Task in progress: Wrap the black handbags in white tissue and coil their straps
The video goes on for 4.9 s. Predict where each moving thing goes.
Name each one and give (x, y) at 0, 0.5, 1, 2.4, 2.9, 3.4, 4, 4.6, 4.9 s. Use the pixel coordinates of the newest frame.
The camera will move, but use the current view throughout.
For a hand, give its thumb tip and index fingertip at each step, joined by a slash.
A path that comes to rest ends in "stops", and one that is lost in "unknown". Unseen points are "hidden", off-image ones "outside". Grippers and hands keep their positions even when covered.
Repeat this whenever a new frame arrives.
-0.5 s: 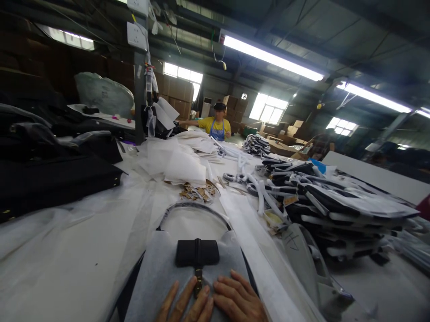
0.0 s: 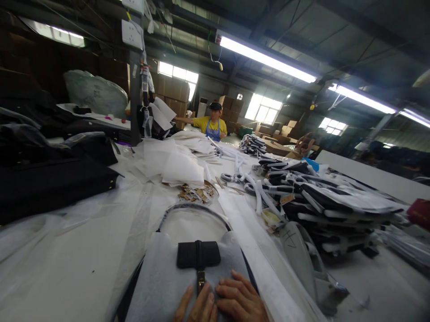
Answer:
white rectangular foam pad: hidden hidden hidden hidden (232, 184) (230, 190) (206, 288) (186, 274) (192, 281)
right hand: (226, 312)/(219, 306) (236, 304)/(226, 306) (260, 276)/(254, 268) (239, 192)/(237, 190) (232, 188)/(233, 185) (235, 199)/(227, 187) (225, 301)/(214, 273) (211, 300)/(200, 268) (209, 308)/(197, 279)

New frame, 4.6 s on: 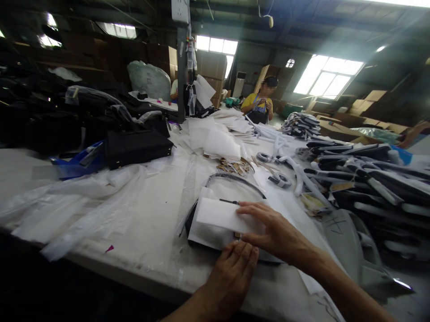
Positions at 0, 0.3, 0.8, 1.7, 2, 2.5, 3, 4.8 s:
white rectangular foam pad: (227, 216) (230, 224) (233, 230) (235, 232) (234, 233) (234, 230) (235, 222) (235, 222)
left hand: (250, 271)/(259, 253) (249, 279)/(262, 267) (246, 281)/(260, 279) (241, 237)/(239, 218) (245, 242)/(240, 221) (245, 257)/(252, 241) (247, 255)/(251, 238) unknown
right hand: (247, 235)/(239, 214) (243, 243)/(234, 224) (242, 251)/(234, 230) (249, 251)/(249, 225) (247, 253)/(248, 227) (247, 249)/(245, 232) (261, 262)/(251, 241) (316, 194)/(310, 195)

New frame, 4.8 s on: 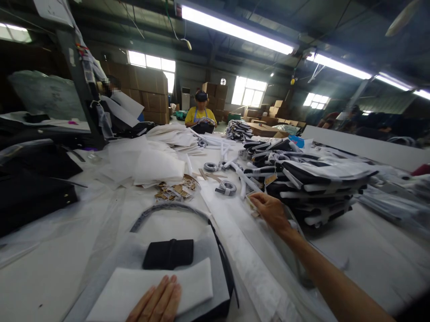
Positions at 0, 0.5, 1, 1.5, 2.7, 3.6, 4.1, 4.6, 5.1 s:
black handbag covered in white tissue: (165, 273) (165, 273) (165, 273) (147, 278) (168, 261) stops
white rectangular foam pad: (156, 290) (156, 290) (156, 290) (131, 282) (171, 266) stops
long translucent white wrapping strip: (235, 241) (238, 244) (244, 245) (239, 245) hidden (189, 204) (185, 218) (190, 243) (190, 252)
right hand: (251, 200)/(248, 203) (243, 255)/(242, 259) (247, 245)/(241, 245) (246, 259)/(240, 261) unknown

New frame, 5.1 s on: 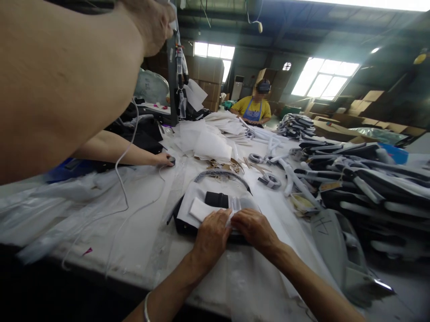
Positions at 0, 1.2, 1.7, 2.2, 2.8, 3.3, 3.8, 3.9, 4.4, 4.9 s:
white rectangular foam pad: (215, 215) (215, 215) (215, 215) (215, 215) (223, 211) (224, 211) (222, 215) stops
long translucent white wrapping strip: (234, 210) (236, 293) (236, 293) (236, 293) (236, 293) (236, 293) (236, 293) (236, 293) (236, 293) (236, 272)
white foam tube: hidden hidden (293, 174) (332, 175) (256, 308) (209, 246) (211, 240) stops
left hand: (228, 224)/(232, 211) (230, 229)/(237, 223) unknown
right hand: (233, 220)/(232, 225) (295, 188)/(291, 188) (293, 172)/(294, 173) (340, 159)/(324, 161) (286, 274)/(282, 276) (230, 230)/(229, 235) (228, 236)/(228, 250) (230, 245)/(233, 260) (244, 231)/(235, 224) (241, 318)/(227, 296)

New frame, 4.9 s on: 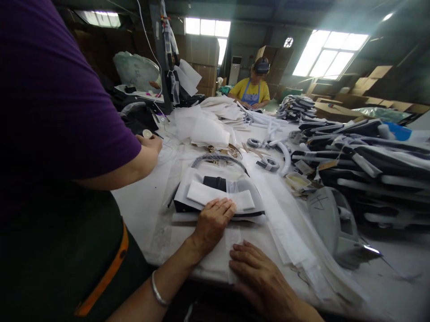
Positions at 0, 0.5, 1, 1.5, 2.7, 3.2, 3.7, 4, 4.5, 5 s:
long translucent white wrapping strip: (234, 246) (237, 235) (232, 202) (229, 197) stops
piece of clear tape: hidden hidden hidden hidden hidden hidden (356, 236) (361, 236) (378, 265) (330, 244)
left hand: (228, 214)/(237, 206) (229, 214)/(237, 206) (228, 222)/(237, 213) (226, 207)/(229, 205) (237, 228)/(239, 214) (233, 224)/(238, 212) stops
right hand: (238, 283)/(226, 266) (250, 250)/(245, 253) (237, 210)/(234, 216) (231, 198)/(233, 201) (231, 201)/(233, 203) (310, 194)/(311, 196) (355, 226)/(353, 235) (355, 219)/(357, 224) (369, 260)/(373, 268) (332, 250)/(338, 257)

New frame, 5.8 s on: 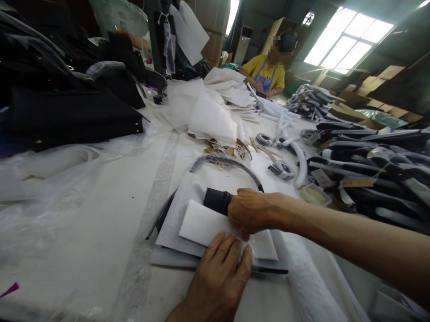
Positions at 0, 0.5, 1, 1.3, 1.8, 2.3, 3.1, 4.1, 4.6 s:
black handbag covered in white tissue: (216, 225) (216, 225) (216, 225) (215, 225) (219, 232) (219, 232) (219, 233) (220, 239) (220, 239)
white rectangular foam pad: (225, 233) (225, 233) (225, 233) (220, 239) (229, 246) (227, 247) (226, 247) (231, 257) (231, 257)
long translucent white wrapping strip: (241, 234) (241, 234) (241, 234) (243, 225) (251, 248) stops
white foam tube: (208, 265) (208, 265) (208, 265) (208, 265) (208, 265) (220, 288) (224, 284) (231, 318) (231, 318)
left hand: (242, 271)/(254, 251) (243, 271)/(255, 252) (231, 275)/(241, 257) (195, 259)/(201, 236) (180, 258)/(198, 247) (182, 275)/(198, 250) (185, 261)/(197, 249) (183, 275)/(200, 252) (167, 267)/(167, 235)
right hand: (249, 238)/(251, 230) (242, 194)/(239, 180) (244, 269)/(236, 252) (248, 254)/(240, 244) (210, 314)/(192, 314) (202, 298)/(191, 290) (211, 264)/(198, 246) (214, 261)/(200, 243) (216, 262)/(200, 244)

